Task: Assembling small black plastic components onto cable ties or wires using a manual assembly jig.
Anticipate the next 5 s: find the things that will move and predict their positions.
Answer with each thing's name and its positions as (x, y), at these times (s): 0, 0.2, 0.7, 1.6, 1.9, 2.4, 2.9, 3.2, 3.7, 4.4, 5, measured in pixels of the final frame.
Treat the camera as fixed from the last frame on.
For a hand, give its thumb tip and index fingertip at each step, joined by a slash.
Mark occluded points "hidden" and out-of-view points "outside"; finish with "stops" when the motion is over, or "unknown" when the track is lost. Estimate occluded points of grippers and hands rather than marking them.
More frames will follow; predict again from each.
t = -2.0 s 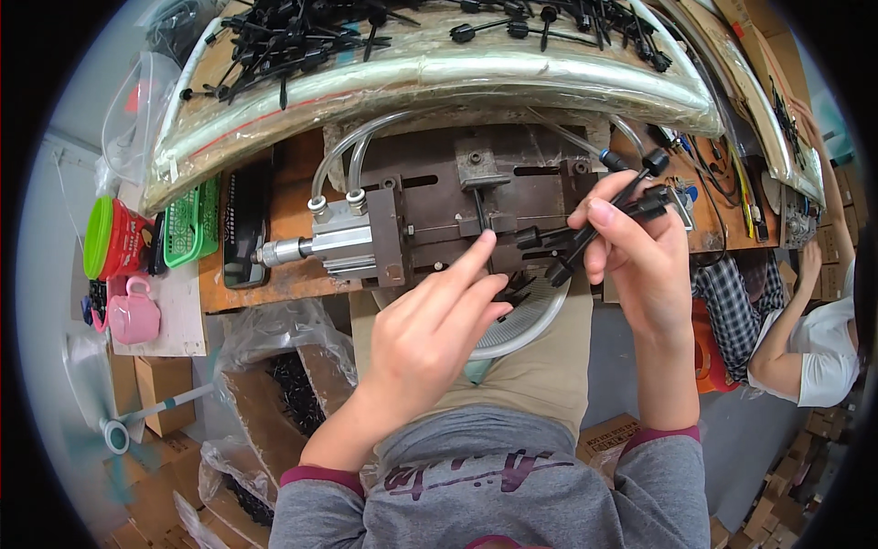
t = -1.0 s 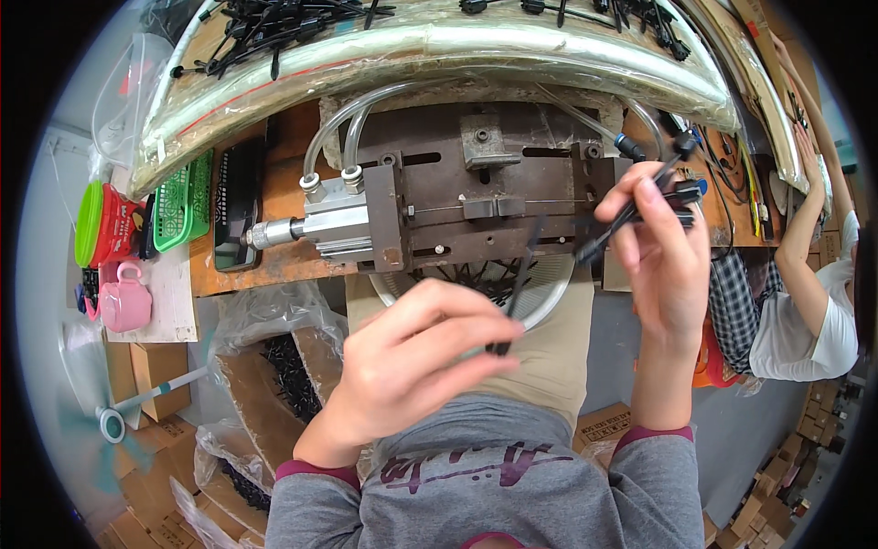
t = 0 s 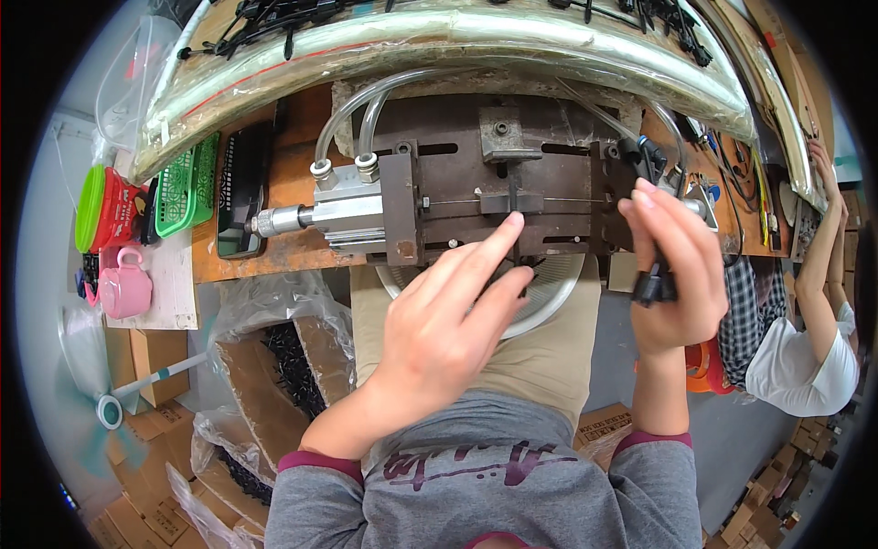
bunch of black plastic stems: (653, 240) (702, 241) (653, 232) (581, 289) (629, 254) (612, 252) (508, 199) (509, 193) hidden hidden hidden
black plastic stem with knob: hidden hidden (570, 265) (512, 213) hidden hidden hidden hidden hidden hidden hidden
black plastic stem with knob: hidden hidden hidden (555, 295) (517, 226) (507, 199) hidden hidden hidden hidden hidden
black plastic stem with knob: outside outside outside outside outside outside outside (486, 1) (519, 201) (511, 197) hidden
bunch of black plastic stems: hidden hidden hidden hidden hidden hidden hidden hidden hidden outside (610, 149)
left hand: (511, 304)/(521, 273) (508, 284)/(513, 257) (533, 336)/(559, 302) (550, 322)/(554, 272) (509, 293)/(514, 269) (514, 284)/(510, 260) outside (493, 66)/(485, 26) (503, 300)/(510, 269) (511, 282)/(513, 260) (541, 290)/(544, 217)
right hand: (628, 220)/(639, 195) (667, 221)/(684, 191) (614, 224)/(611, 185) (583, 272)/(557, 209) (600, 246)/(611, 181) (574, 288)/(605, 253) (530, 279)/(527, 266) (523, 281)/(529, 258) outside outside (582, 128)/(570, 132)

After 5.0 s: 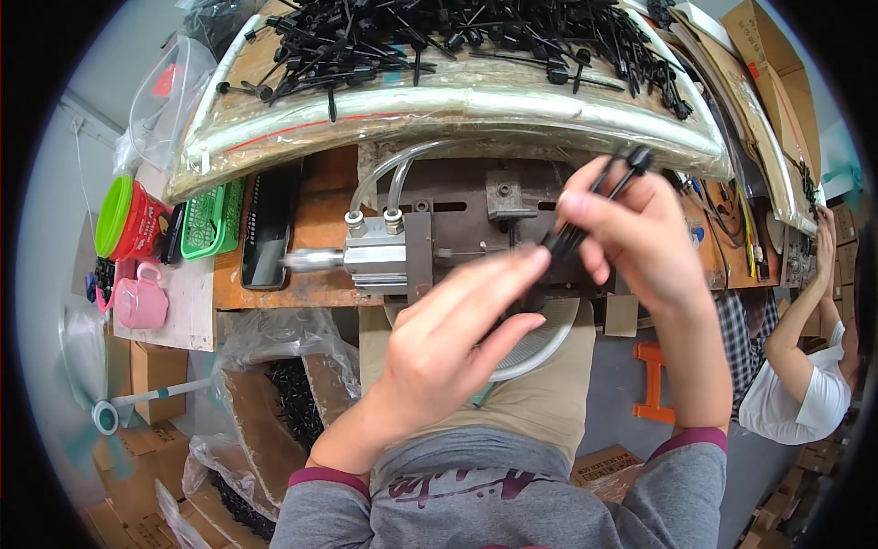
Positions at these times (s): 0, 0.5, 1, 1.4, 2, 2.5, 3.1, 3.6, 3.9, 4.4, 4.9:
bunch of black plastic stems: (593, 209) (643, 202) (594, 266) (613, 263) (590, 268) (651, 250) (528, 290) (513, 260) hidden hidden hidden
black plastic stem with knob: hidden hidden hidden (522, 287) (490, 407) (526, 352) (514, 328) (473, 338) hidden hidden hidden
black plastic stem with knob: hidden hidden hidden hidden (549, 308) (514, 251) hidden hidden hidden hidden hidden
left hand: (537, 328)/(539, 266) (512, 332)/(515, 307) (520, 331)/(537, 296) (521, 338)/(524, 316) (517, 365)/(529, 335) (506, 325)/(510, 303) (518, 373)/(509, 319) (472, 336)/(504, 353) (492, 349)/(500, 388) (62, 138)/(81, 126) (223, 218)/(222, 204)
right hand: (570, 193)/(562, 195) (625, 200)/(611, 182) (584, 260)/(577, 260) (602, 260)/(594, 256) (572, 276)/(552, 253) (730, 266)/(634, 208) (535, 331)/(539, 309) (513, 315)/(519, 293) (504, 287)/(498, 291) (645, 264)/(625, 253) (553, 322)/(545, 308)

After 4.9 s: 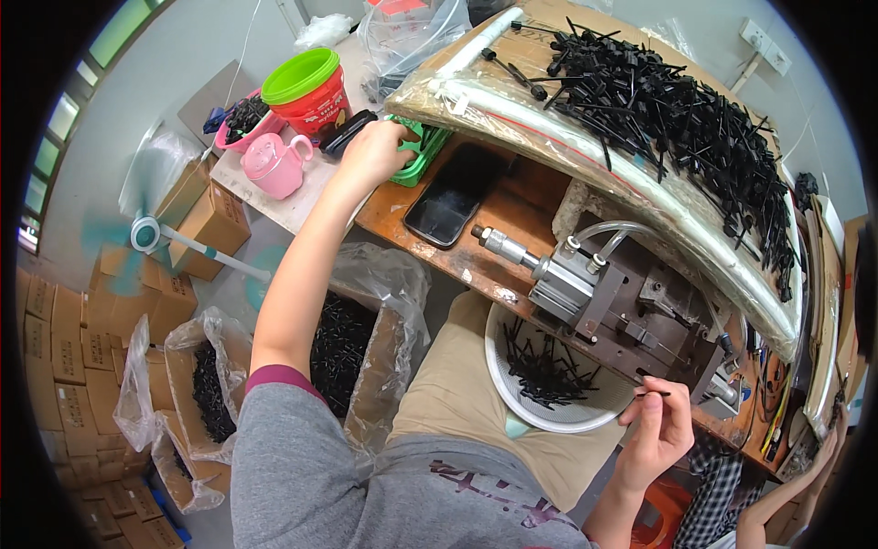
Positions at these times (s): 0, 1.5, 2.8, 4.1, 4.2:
black plastic stem with knob: hidden (586, 382) (614, 402) (638, 327) (638, 327)
left hand: (407, 153)/(410, 141) (568, 398)/(615, 366) (568, 438)/(591, 417) (603, 384)/(619, 367) (604, 385)/(620, 368)
right hand: (648, 394)/(647, 382) (644, 364)/(634, 356) (652, 371)/(633, 375) (752, 242)/(757, 233) (755, 245)/(761, 235)

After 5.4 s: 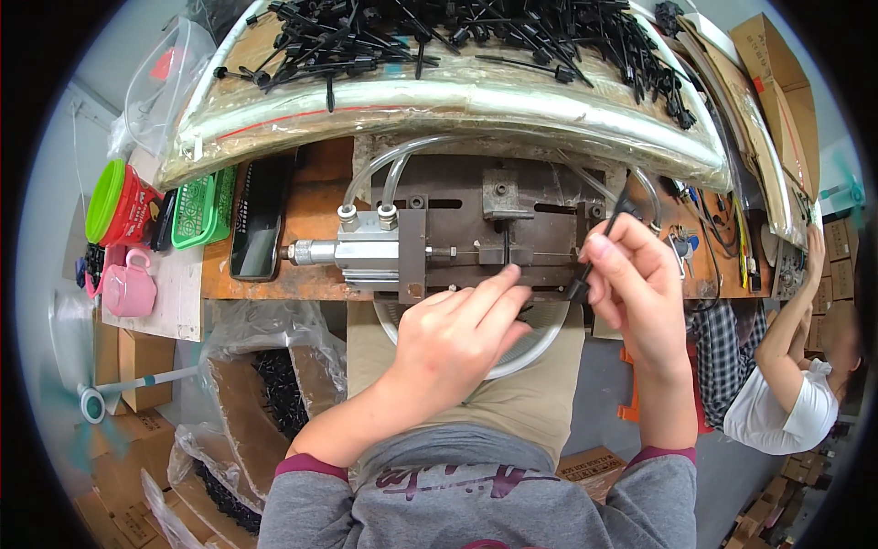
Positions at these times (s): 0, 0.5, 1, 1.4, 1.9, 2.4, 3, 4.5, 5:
black plastic stem with knob: (604, 240) (499, 258) (507, 250) (508, 248) hidden hidden hidden hidden hidden
bunch of black plastic stems: hidden hidden (580, 65) (578, 49) (598, 125) (623, 254) (599, 290) (616, 277) (550, 283)
black plastic stem with knob: (525, 66) (525, 66) (525, 66) (525, 66) (525, 66) (525, 66) (525, 66) (525, 66) (545, 88)
left hand: (517, 327)/(520, 296) (497, 333)/(506, 309) (501, 324)/(506, 302) (498, 325)/(505, 306) (517, 291)/(528, 227) (503, 339)/(503, 319) (522, 361)/(544, 329) (499, 326)/(507, 301) (581, 144)/(569, 103)
right hand: (591, 241)/(586, 261) (544, 47)/(568, 21) (595, 73)/(595, 51) (583, 60)/(581, 42) (589, 107)/(578, 110) (613, 252)/(603, 229) (561, 300)/(566, 294) (584, 319)/(611, 246) (537, 337)/(550, 313)

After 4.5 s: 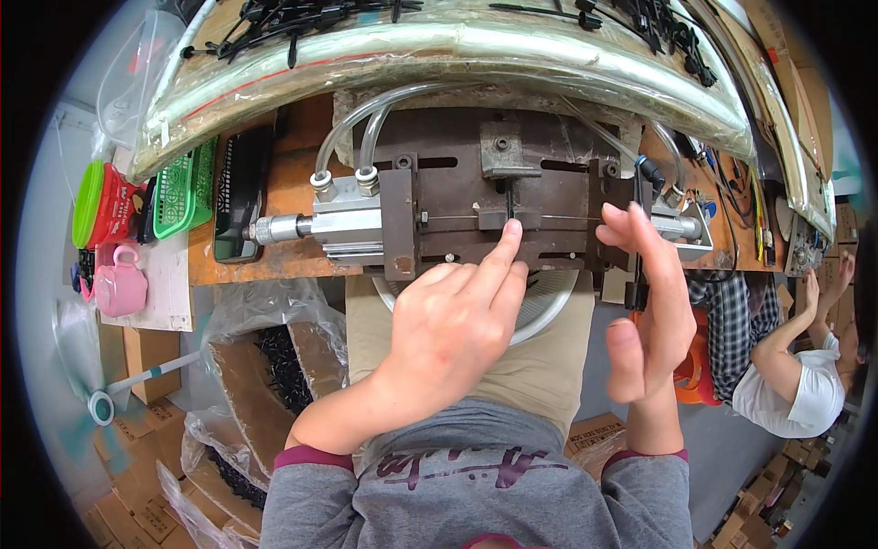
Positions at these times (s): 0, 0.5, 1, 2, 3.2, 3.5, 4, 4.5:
bunch of black plastic stems: (638, 247) (560, 250) (510, 213) hidden hidden hidden hidden hidden
black plastic stem with knob: (546, 12) (562, 30) (582, 57) (509, 214) hidden hidden hidden hidden
bunch of black plastic stems: hidden hidden hidden (520, 14) (625, 267) (624, 273) (564, 291) (616, 271)
black plastic stem with knob: hidden hidden hidden hidden (508, 248) (511, 220) (512, 229) hidden
left hand: (503, 298)/(511, 271) (595, 89)/(578, 42) (591, 93)/(570, 52) (503, 298)/(510, 275) (505, 328)/(519, 292) (504, 301)/(512, 271) (526, 345)/(546, 309) (506, 298)/(512, 271)
right hand: (600, 294)/(633, 211) (546, 311)/(560, 286) (509, 292)/(513, 273) (544, 6)/outside (594, 274)/(591, 243) (590, 270)/(601, 236) (558, 309)/(555, 259) (594, 272)/(606, 225)

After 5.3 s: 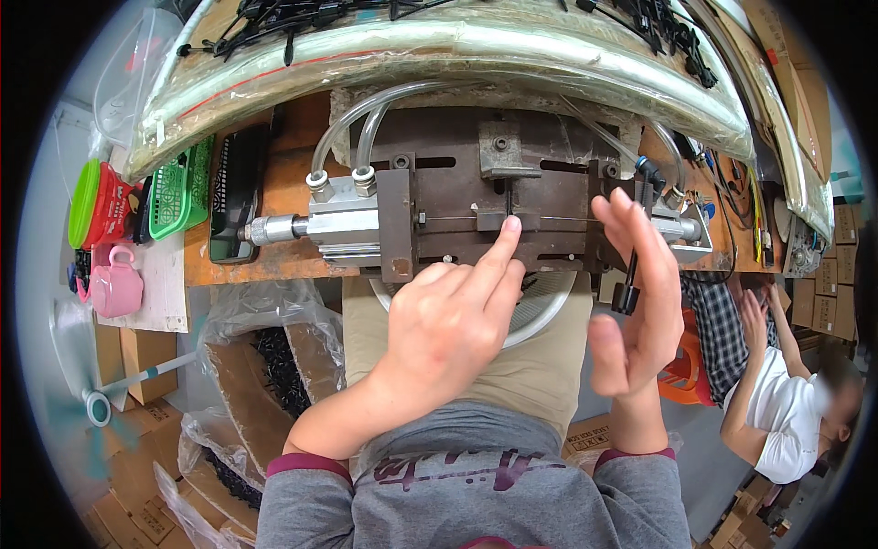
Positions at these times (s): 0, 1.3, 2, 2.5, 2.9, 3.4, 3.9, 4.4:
black plastic stem with knob: hidden (466, 118) (511, 212) (508, 205) (512, 246) hidden hidden hidden
bunch of black plastic stems: hidden hidden outside outside outside outside (629, 193) (630, 207)
left hand: (503, 299)/(506, 274) (457, 237)/(498, 177) (498, 297)/(505, 275) (497, 294)/(504, 272) (504, 333)/(509, 312) (468, 374)/(477, 338) (513, 308)/(513, 214) (519, 339)/(549, 305)
right hand: (584, 287)/(628, 209) (526, 186)/(546, 150) outside (566, 1)/outside outside outside (657, 171)/(623, 179) (647, 192)/(610, 202)

